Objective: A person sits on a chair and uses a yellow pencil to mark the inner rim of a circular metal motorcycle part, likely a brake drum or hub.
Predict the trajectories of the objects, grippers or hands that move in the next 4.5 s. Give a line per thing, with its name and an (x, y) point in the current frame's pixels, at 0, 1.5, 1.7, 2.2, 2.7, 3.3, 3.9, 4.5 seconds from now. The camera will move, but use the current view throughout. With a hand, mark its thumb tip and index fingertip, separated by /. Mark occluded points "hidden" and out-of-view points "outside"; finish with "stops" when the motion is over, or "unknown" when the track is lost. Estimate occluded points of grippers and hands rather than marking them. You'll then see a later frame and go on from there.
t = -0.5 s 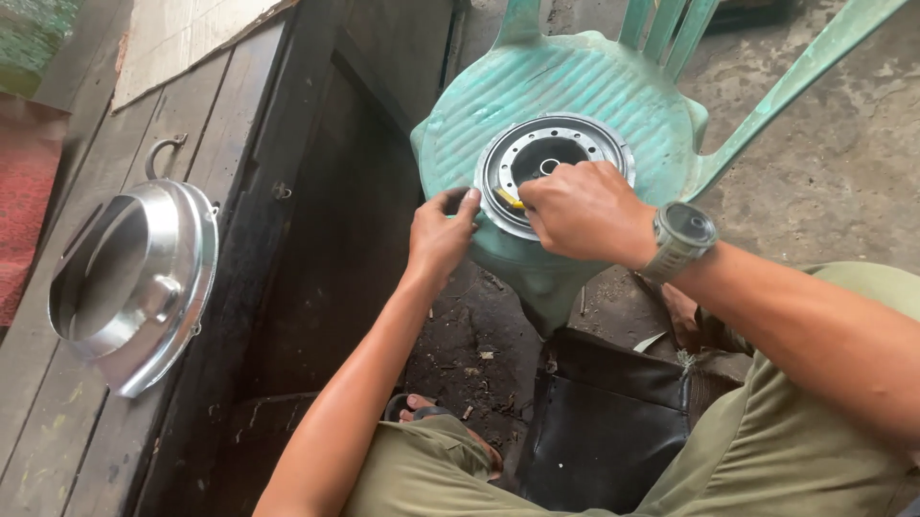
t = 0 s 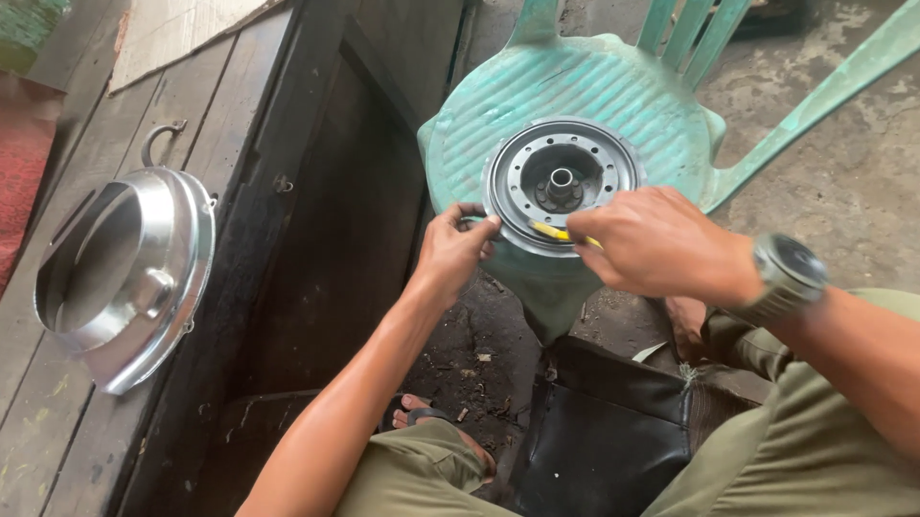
yellow pencil-like tool: (558, 233) (531, 211) (552, 227) (558, 225) (557, 224) (530, 222) (516, 212) (525, 223)
left hand: (495, 219)/(488, 212) (521, 230)/(521, 254) (521, 232)/(523, 253) (475, 195)/(476, 211) (495, 192)/(500, 216) (497, 233)/(505, 250) (501, 235)/(508, 252) (508, 234)/(514, 247)
right hand: (586, 250)/(583, 245) (572, 228)/(575, 224) (594, 240)/(606, 241) (592, 239)/(609, 236) (586, 233)/(615, 237) (564, 230)/(554, 230) (545, 230)/(539, 227) (556, 235)/(551, 234)

